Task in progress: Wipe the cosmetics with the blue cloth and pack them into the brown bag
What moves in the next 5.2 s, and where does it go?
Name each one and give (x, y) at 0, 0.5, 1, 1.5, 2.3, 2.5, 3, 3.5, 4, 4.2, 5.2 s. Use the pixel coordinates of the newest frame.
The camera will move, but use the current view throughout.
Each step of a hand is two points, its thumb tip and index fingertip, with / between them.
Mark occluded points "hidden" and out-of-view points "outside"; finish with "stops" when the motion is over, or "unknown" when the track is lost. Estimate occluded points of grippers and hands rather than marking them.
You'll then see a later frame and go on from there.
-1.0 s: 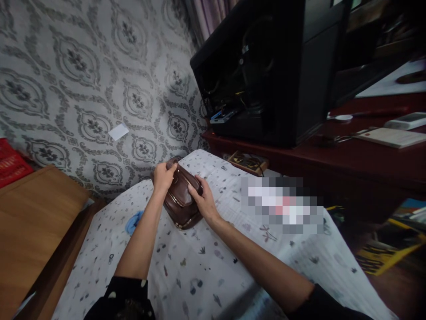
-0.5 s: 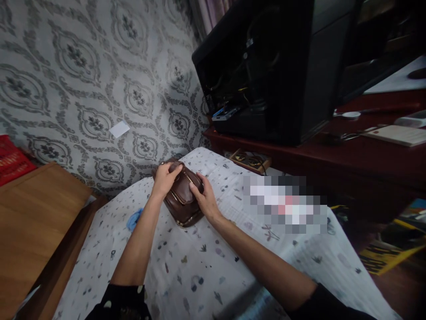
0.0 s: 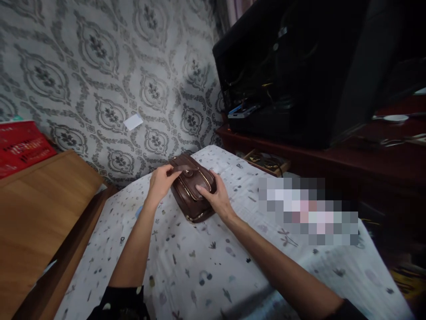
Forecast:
left hand: (179, 171)/(176, 176) (182, 173)/(182, 178) (201, 175)/(194, 166) (197, 175)/(195, 168) (200, 176)/(197, 167) (201, 180)/(197, 167) (202, 180)/(198, 166) (197, 163)/(195, 165) (202, 166)/(201, 173) (194, 169)/(196, 167) (183, 182)/(185, 186)
right hand: (197, 186)/(208, 170) (197, 185)/(208, 170) (209, 176)/(206, 172) (210, 186)/(200, 179) (208, 186)/(200, 177) (215, 178)/(206, 173) (205, 185)/(211, 169) (204, 185)/(214, 171) (204, 185)/(212, 170) (205, 185)/(214, 170) (194, 196)/(198, 189)

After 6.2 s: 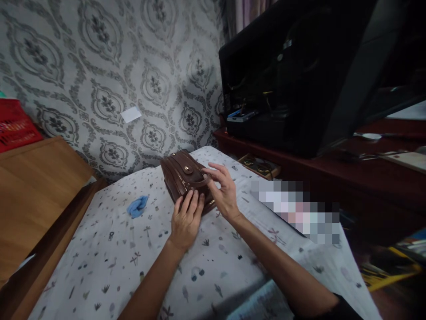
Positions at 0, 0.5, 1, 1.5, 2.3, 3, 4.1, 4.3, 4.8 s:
left hand: (197, 210)/(203, 196) (196, 210)/(203, 196) (197, 212)/(202, 201) (199, 213)/(202, 200) (198, 210)/(203, 197) (199, 209)/(204, 198) (205, 169)/(200, 173) (201, 164)/(196, 171) (205, 168)/(201, 173)
right hand: (206, 176)/(203, 171) (207, 180)/(210, 191) (196, 201)/(196, 200) (197, 198)/(203, 211) (208, 190)/(202, 186) (205, 186)/(211, 179) stops

